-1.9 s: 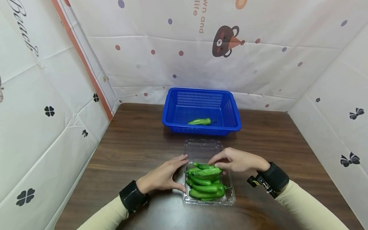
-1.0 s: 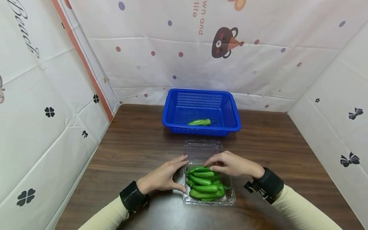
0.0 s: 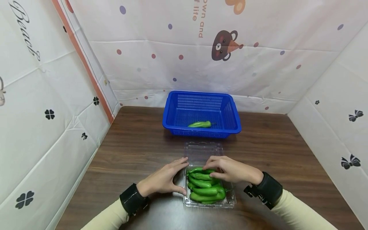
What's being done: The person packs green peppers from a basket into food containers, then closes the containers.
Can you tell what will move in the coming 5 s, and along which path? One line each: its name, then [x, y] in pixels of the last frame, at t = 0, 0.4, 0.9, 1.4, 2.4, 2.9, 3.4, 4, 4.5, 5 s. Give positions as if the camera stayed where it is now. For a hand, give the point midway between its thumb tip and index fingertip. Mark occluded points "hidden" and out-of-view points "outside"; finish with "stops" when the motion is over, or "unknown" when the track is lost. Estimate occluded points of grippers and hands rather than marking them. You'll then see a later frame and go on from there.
right hand: [207, 175] [207, 175] [206, 167] [204, 138] [204, 122] [202, 124] [202, 125] [202, 127] stops

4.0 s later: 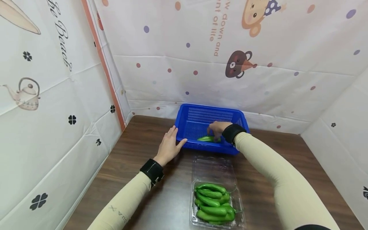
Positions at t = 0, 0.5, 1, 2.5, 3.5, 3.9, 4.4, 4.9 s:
large light green pepper: [208, 139] [207, 138] [207, 138] [213, 131] [221, 130] [224, 131] [227, 134] [230, 143]
right hand: [213, 140] [212, 141] [212, 141] [218, 134] [224, 132] [225, 133] [228, 137] [230, 145]

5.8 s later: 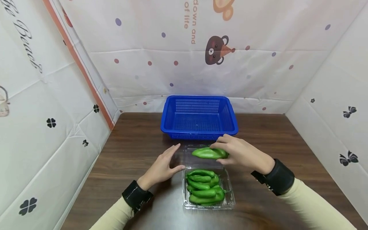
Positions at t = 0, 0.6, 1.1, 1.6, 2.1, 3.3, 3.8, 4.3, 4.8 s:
large light green pepper: [209, 153] [204, 170] [203, 180] [203, 182] [204, 182] [204, 181] stops
right hand: [216, 157] [212, 174] [210, 184] [210, 186] [209, 188] [209, 182] [230, 155] [226, 162] [225, 162]

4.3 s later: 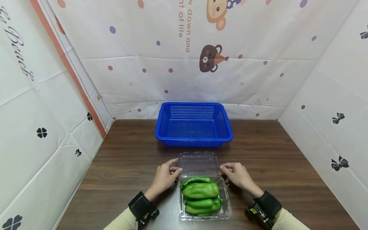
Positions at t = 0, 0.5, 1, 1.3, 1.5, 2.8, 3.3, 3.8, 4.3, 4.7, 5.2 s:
large light green pepper: [202, 191] [202, 191] [202, 191] [202, 191] [202, 191] [202, 191] [199, 178] [199, 178] [201, 175] stops
left hand: [181, 165] [181, 165] [180, 165] [180, 164] [179, 162] [179, 167] [180, 179] [179, 185] [180, 186] stops
right hand: [221, 168] [220, 168] [222, 169] [222, 169] [222, 168] [229, 172] [226, 186] [224, 203] [223, 206] stops

